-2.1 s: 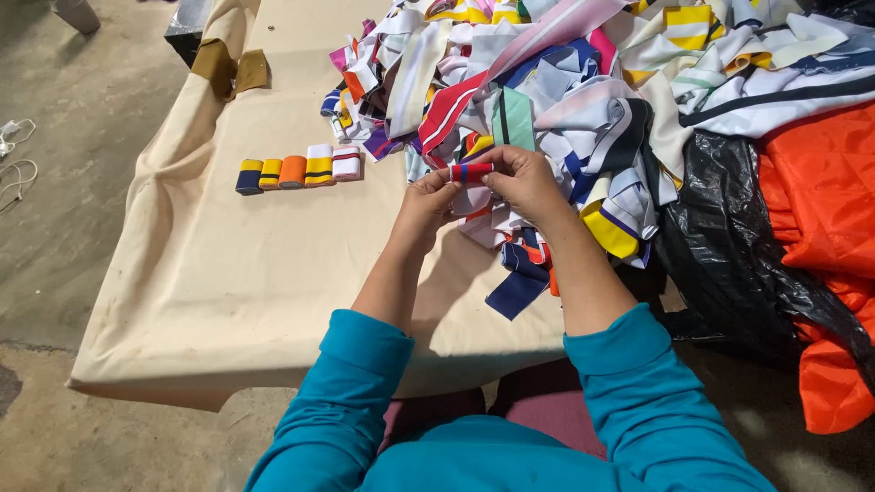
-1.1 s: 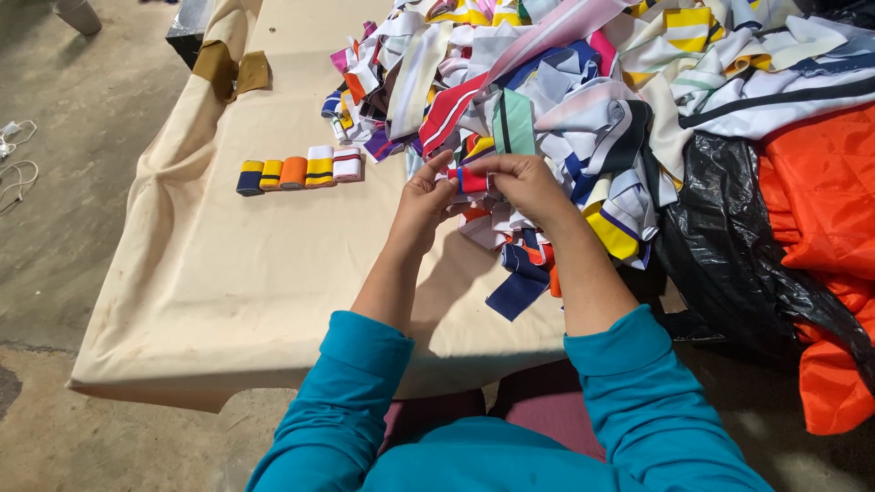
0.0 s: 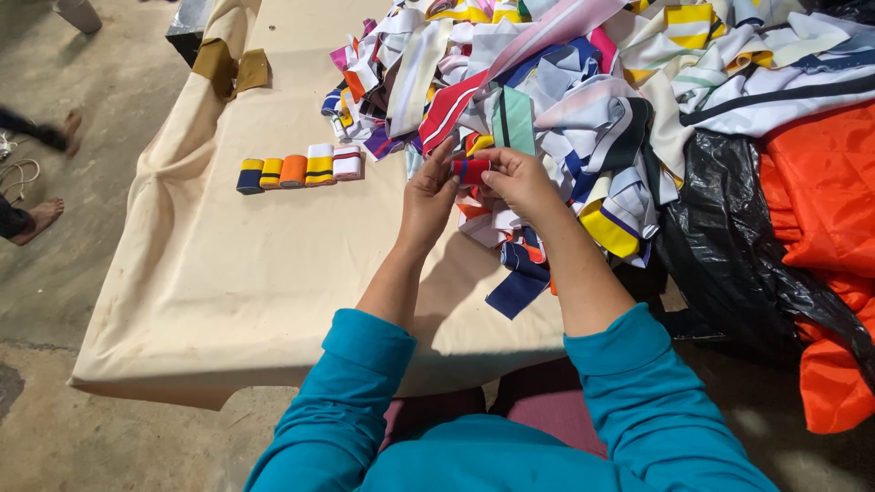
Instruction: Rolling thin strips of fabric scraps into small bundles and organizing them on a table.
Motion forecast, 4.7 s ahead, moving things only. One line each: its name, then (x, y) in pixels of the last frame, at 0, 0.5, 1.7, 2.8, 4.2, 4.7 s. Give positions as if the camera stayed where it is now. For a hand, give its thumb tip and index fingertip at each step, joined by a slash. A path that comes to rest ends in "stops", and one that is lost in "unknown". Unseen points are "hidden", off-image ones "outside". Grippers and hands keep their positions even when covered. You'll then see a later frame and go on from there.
red fabric roll with blue stripe: (470, 171) (476, 164) (475, 180) (480, 172) (452, 169) (265, 192)
left hand: (459, 182)/(453, 135) (463, 172)/(457, 150) (471, 184)/(474, 184) (482, 185)/(482, 178) (444, 173)/(443, 172) (260, 196)/(256, 194)
right hand: (482, 178)/(476, 153) (480, 173)/(480, 155) (475, 171)/(474, 169) (480, 159)/(482, 157) (476, 169)/(476, 157) (471, 174)/(469, 165)

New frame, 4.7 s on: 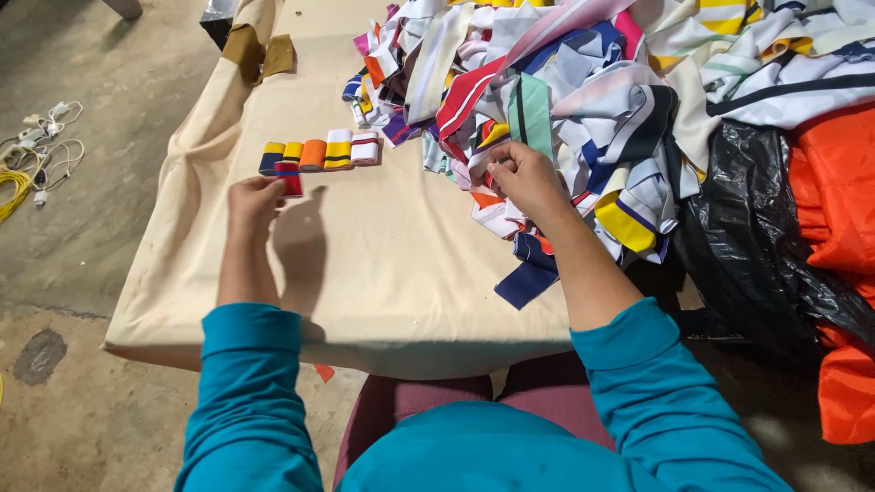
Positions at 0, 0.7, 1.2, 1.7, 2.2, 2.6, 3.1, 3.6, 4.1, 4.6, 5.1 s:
red fabric roll with blue stripe: (288, 179) (272, 191) stops
red and pink fabric strip with white stripe: (521, 48) (521, 48) (521, 48) (521, 48) (521, 48) (521, 48) (521, 48) (521, 48) (524, 57) (468, 160) (600, 126)
left hand: (284, 183)/(280, 181) (261, 196)/(260, 192) (259, 198)/(261, 196) (259, 197)/(257, 196) (275, 208)/(258, 191) (274, 207)/(258, 190) (304, 161)/(290, 147) (485, 146)/(498, 139) (461, 157)/(471, 142) (467, 155)/(454, 123) (455, 159)/(466, 154)
right hand: (493, 167)/(491, 157) (493, 167)/(493, 160) (494, 170)/(493, 162) (496, 175)/(495, 167) (496, 176)/(496, 167) (498, 176)/(495, 167) (494, 171)/(490, 166) (552, 127)/(562, 110) (505, 81)/(498, 42) (447, 130)/(446, 137) (678, 78)/(630, 74)

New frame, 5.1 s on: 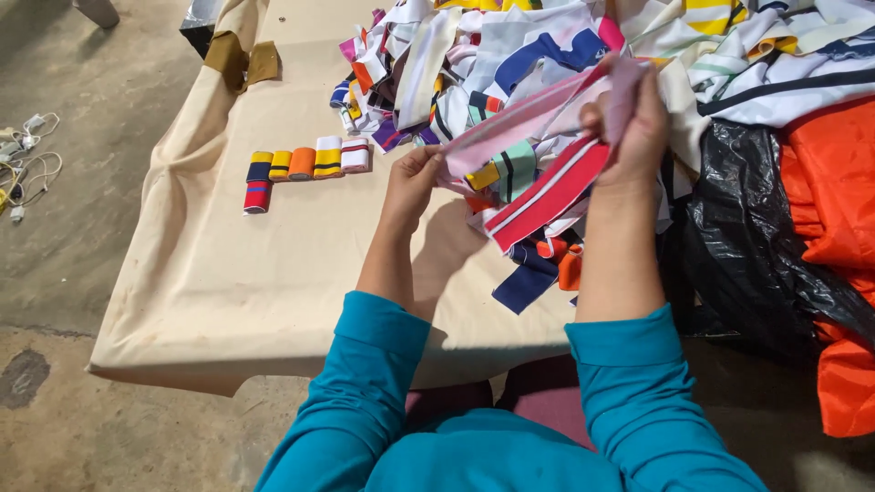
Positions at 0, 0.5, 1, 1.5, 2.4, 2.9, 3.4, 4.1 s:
red and pink fabric strip with white stripe: (581, 116) (484, 189) (474, 217) (479, 228) (471, 210) (473, 214) stops
left hand: (441, 155)/(451, 150) (449, 178)/(465, 140) (460, 187)/(458, 194) (446, 161)/(470, 156) (467, 167)/(475, 161) (472, 167)/(479, 151) (494, 182)/(495, 184) (471, 169)/(479, 179)
right hand: (654, 67)/(607, 64) (515, 118)/(517, 113) (481, 209)/(471, 184) (510, 194)/(511, 174) (521, 124)/(508, 125) (492, 149)/(484, 140) (489, 165)/(489, 124) (488, 166)/(474, 151)

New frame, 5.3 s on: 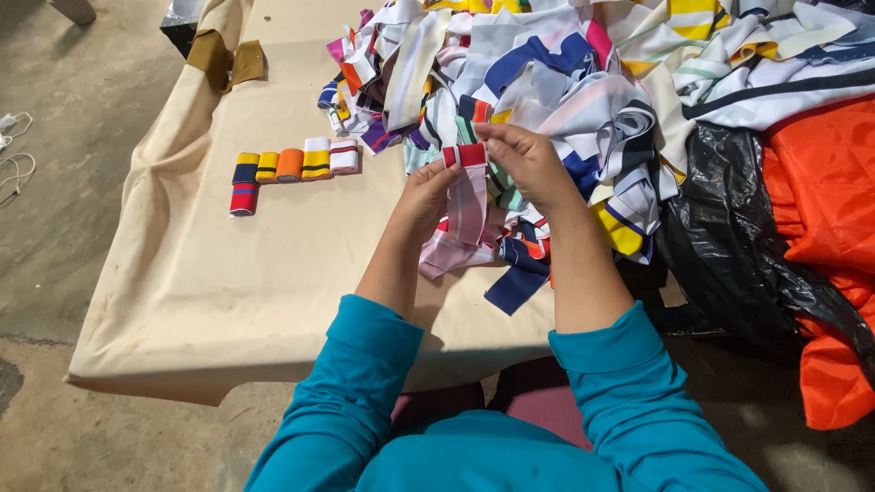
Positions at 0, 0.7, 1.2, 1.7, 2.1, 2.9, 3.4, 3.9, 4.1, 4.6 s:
left hand: (463, 165)/(470, 161) (455, 170)/(468, 168) (460, 163)/(471, 168) (463, 175)/(468, 184) (460, 166)/(468, 168) (456, 174)/(451, 133) (456, 168)/(442, 115) (468, 166)/(465, 143) (466, 162)/(472, 164) (466, 166)/(468, 170)
right hand: (487, 145)/(473, 127) (471, 152)/(473, 151) (468, 149)/(471, 150) (471, 161)/(468, 149) (476, 178)/(464, 160) (484, 168)/(465, 148) (470, 161)/(465, 143) (478, 157)/(477, 152) (474, 158)/(474, 153) (474, 165)/(462, 153)

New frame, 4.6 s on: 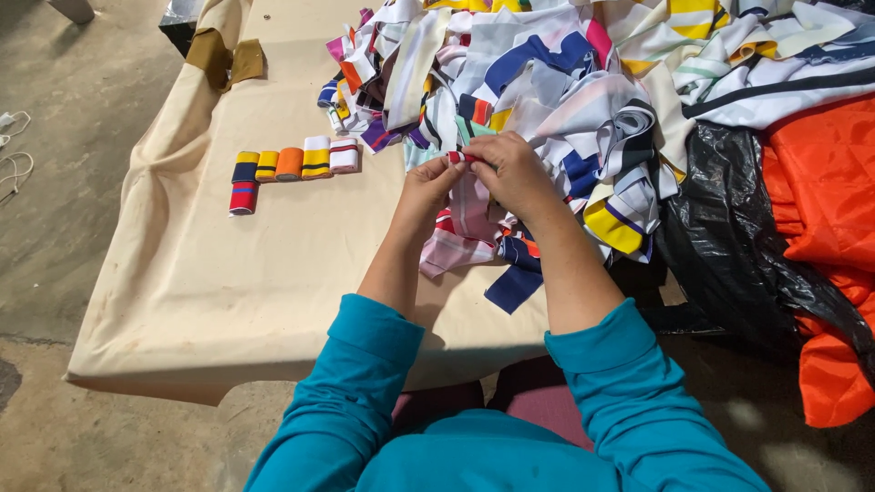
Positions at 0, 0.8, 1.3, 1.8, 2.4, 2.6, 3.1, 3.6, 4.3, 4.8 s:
left hand: (465, 165)/(468, 169) (457, 167)/(464, 169) (454, 159)/(458, 165) (459, 156)/(470, 153) (463, 161)/(469, 156) (470, 165)/(475, 168) (459, 161)/(467, 170) (461, 155)/(465, 170) (466, 158)/(471, 150) (468, 166)/(470, 170)

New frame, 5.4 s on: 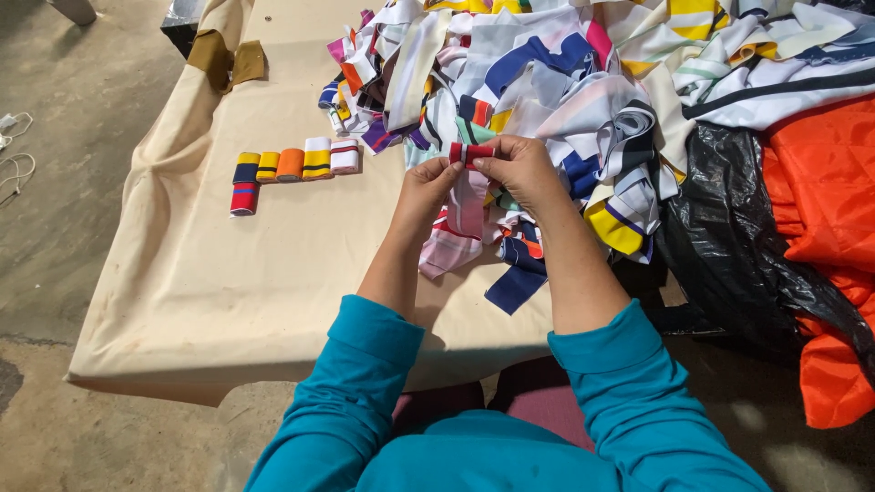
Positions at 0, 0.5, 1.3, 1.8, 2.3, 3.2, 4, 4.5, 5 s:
left hand: (467, 161)/(469, 171) (468, 164)/(471, 180) (448, 161)/(461, 168) (458, 161)/(462, 168) (458, 155)/(466, 153) (462, 161)/(469, 149) (461, 161)/(466, 177) (435, 150)/(458, 162) (454, 162)/(460, 162)
right hand: (468, 164)/(471, 154) (473, 160)/(472, 148) (481, 173)/(460, 158) (485, 162)/(462, 148) (466, 159)/(458, 150) (466, 160)/(467, 152) (479, 154)/(475, 144) (479, 161)/(465, 151) (489, 145)/(466, 131)

